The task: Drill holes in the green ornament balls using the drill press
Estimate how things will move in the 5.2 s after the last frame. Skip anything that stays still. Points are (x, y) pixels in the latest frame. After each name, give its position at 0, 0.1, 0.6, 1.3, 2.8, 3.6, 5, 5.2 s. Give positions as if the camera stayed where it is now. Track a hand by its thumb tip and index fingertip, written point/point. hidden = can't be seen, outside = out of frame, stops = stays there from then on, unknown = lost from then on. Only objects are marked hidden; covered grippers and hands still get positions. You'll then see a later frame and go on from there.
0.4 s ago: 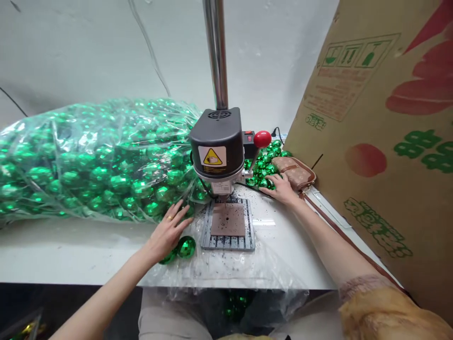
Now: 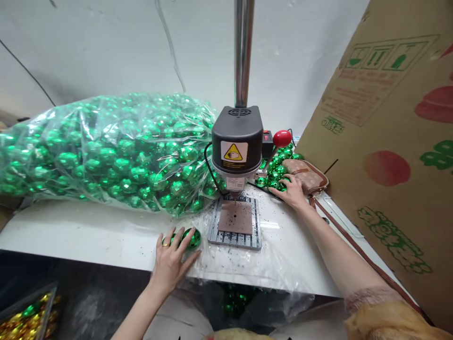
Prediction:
green faceted ornament ball: (173, 242) (172, 241) (165, 240) (155, 237) (148, 243) (219, 221) (235, 213) (235, 213)
green faceted ornament ball: (191, 239) (190, 238) (179, 226) (165, 226) (159, 224) stops
left hand: (194, 248)/(194, 230) (191, 246)/(191, 229) (187, 226)/(178, 216) (169, 226)/(159, 219) (136, 235)/(150, 235) (218, 210)/(219, 207) (241, 217)/(236, 203) (241, 218)/(235, 203)
right hand: (272, 187)/(278, 182) (270, 188)/(278, 183) (279, 195)/(286, 191) (173, 267)/(180, 241) (199, 282)/(192, 277) (284, 197)/(284, 189) (274, 101)/(276, 131) (270, 103)/(281, 137)

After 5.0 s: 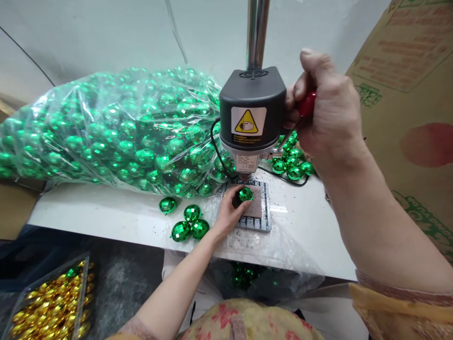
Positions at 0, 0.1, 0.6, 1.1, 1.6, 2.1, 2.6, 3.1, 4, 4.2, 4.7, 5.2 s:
drill press lever with red knob: (306, 104) (308, 108) (306, 165) (307, 179) (302, 186) (297, 190) (310, 147) (311, 150) (308, 154) (309, 152) (310, 123) (306, 174)
green faceted ornament ball: (243, 195) (244, 196) (243, 196) (243, 195) (244, 196) (244, 195) (257, 281) hidden hidden hidden hidden hidden
green faceted ornament ball: (200, 229) (200, 229) (200, 229) (200, 229) (200, 229) (200, 229) (200, 229) (201, 231) (235, 192) (239, 192) (243, 195) (245, 195)
left hand: (250, 200)/(244, 187) (250, 201)/(244, 186) (250, 201)/(243, 186) (251, 201)/(244, 186) (251, 201)/(243, 187) (251, 200)/(243, 187) (264, 289)/(261, 271) (206, 236)/(205, 223) (236, 193)/(230, 182) (241, 195)/(232, 181) (249, 202)/(242, 186) (251, 203)/(243, 186)
right hand: (301, 51)/(300, 94) (296, 54)/(307, 101) (298, 138)/(301, 180) (294, 160)/(293, 192) (286, 180)/(296, 198) (274, 184)/(295, 203) (301, 114)/(303, 160) (303, 118)/(305, 165) (298, 121)/(301, 164) (298, 119)/(302, 164) (300, 88)/(301, 133) (291, 144)/(295, 182)

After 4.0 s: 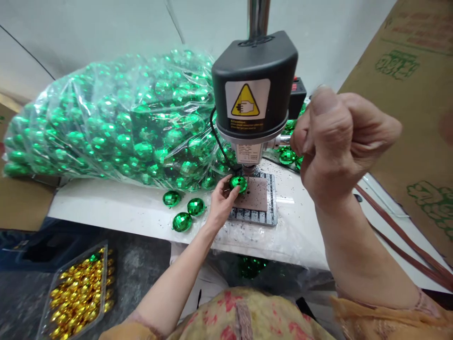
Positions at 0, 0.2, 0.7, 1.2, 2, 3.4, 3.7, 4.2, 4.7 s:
drill press lever with red knob: (322, 140) (327, 136) (331, 99) (316, 162) (307, 178) (317, 135) (317, 135) (326, 134) (328, 129)
green faceted ornament ball: (196, 207) (196, 207) (196, 207) (196, 207) (196, 207) (196, 207) (199, 205) (239, 186) (245, 185)
green faceted ornament ball: (239, 184) (243, 184) (248, 187) (249, 188) (249, 188) hidden hidden hidden hidden
left hand: (240, 185)/(233, 174) (244, 187)/(236, 173) (254, 195)/(246, 178) (255, 196)/(247, 179) (256, 196)/(248, 179) (233, 253)/(239, 247) (206, 209)/(207, 196) (244, 190)/(235, 173) (249, 193)/(243, 176)
right hand: (313, 94)/(316, 152) (314, 90)/(317, 152) (318, 46)/(317, 112) (303, 127)/(307, 175) (289, 166)/(317, 192) (316, 85)/(319, 147) (321, 84)/(320, 145) (317, 88)/(324, 149) (313, 87)/(323, 149)

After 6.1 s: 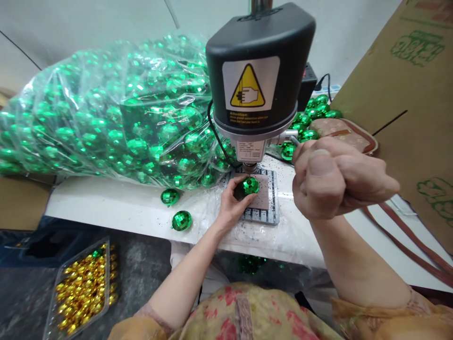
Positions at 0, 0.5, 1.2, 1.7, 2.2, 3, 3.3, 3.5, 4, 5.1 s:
drill press lever with red knob: (320, 176) (315, 180) (345, 132) (336, 139) (341, 138) (348, 128) (343, 147) (334, 164) (317, 179) (341, 128)
green faceted ornament ball: (182, 221) (182, 221) (182, 221) (182, 221) (231, 188) (249, 185) (250, 186) (250, 185) (250, 186) (262, 261)
green faceted ornament ball: (250, 186) (250, 186) (250, 218) hidden hidden hidden hidden hidden hidden hidden
left hand: (257, 192)/(247, 177) (257, 193)/(248, 177) (261, 227)/(251, 209) (195, 234)/(189, 222) (232, 192)/(224, 179) (254, 193)/(247, 176) (256, 194)/(247, 178) (256, 194)/(247, 178) (256, 194)/(248, 179) (271, 273)/(266, 243)
right hand: (312, 156)/(338, 189) (293, 173)/(323, 201) (332, 73)/(341, 149) (340, 79)/(338, 149) (332, 84)/(346, 152) (332, 78)/(338, 150) (328, 98)/(335, 163) (322, 131)/(332, 181) (305, 164)/(331, 193) (336, 68)/(350, 144)

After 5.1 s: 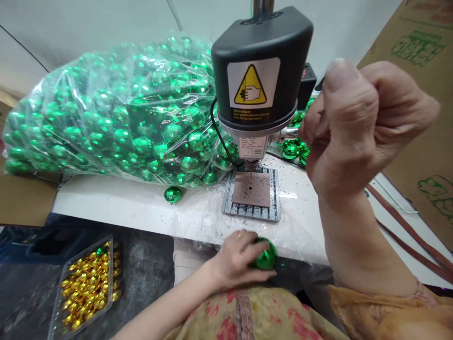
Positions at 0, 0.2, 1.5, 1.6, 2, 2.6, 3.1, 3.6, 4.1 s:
drill press lever with red knob: (336, 123) (333, 126) (346, 122) (345, 122) (346, 121) (323, 164) (316, 174) (329, 161) (356, 117)
green faceted ornament ball: (173, 195) (173, 195) (248, 179) (250, 181) (252, 183) (252, 184) (252, 184) (251, 185) (263, 270)
left hand: (272, 268)/(267, 239) (232, 247)/(230, 234) (251, 188)/(242, 171) (253, 189)/(244, 173) (257, 193)/(248, 176) (258, 192)/(249, 178) (258, 192)/(249, 177) (257, 192)/(247, 178) (259, 273)/(267, 269)
right hand: (331, 68)/(345, 138) (336, 68)/(342, 133) (325, 77)/(339, 142) (325, 77)/(341, 143) (326, 81)/(335, 149) (313, 142)/(338, 178) (297, 162)/(322, 189) (308, 131)/(326, 175) (338, 61)/(328, 138)

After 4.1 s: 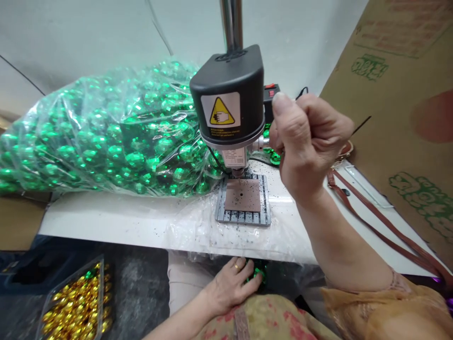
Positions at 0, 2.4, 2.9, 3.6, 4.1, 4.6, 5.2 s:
drill press lever with red knob: (297, 134) (307, 94) (307, 98) (290, 112) (293, 112) (294, 107) (292, 106)
green faceted ornament ball: hidden hidden (292, 236) (201, 216) (219, 207) (230, 193) (237, 191)
green faceted ornament ball: hidden hidden (278, 207) (203, 198) stops
left hand: (254, 280)/(261, 275) (305, 170)/(294, 159) (287, 251)/(282, 222) (210, 225)/(205, 204) (209, 205)/(212, 193) (235, 196)/(225, 184) (246, 197)/(234, 181)
right hand: (276, 97)/(284, 149) (285, 29)/(293, 105) (277, 49)/(289, 113) (279, 63)/(285, 117) (276, 62)/(288, 116) (277, 57)/(290, 113) (275, 51)/(287, 108)

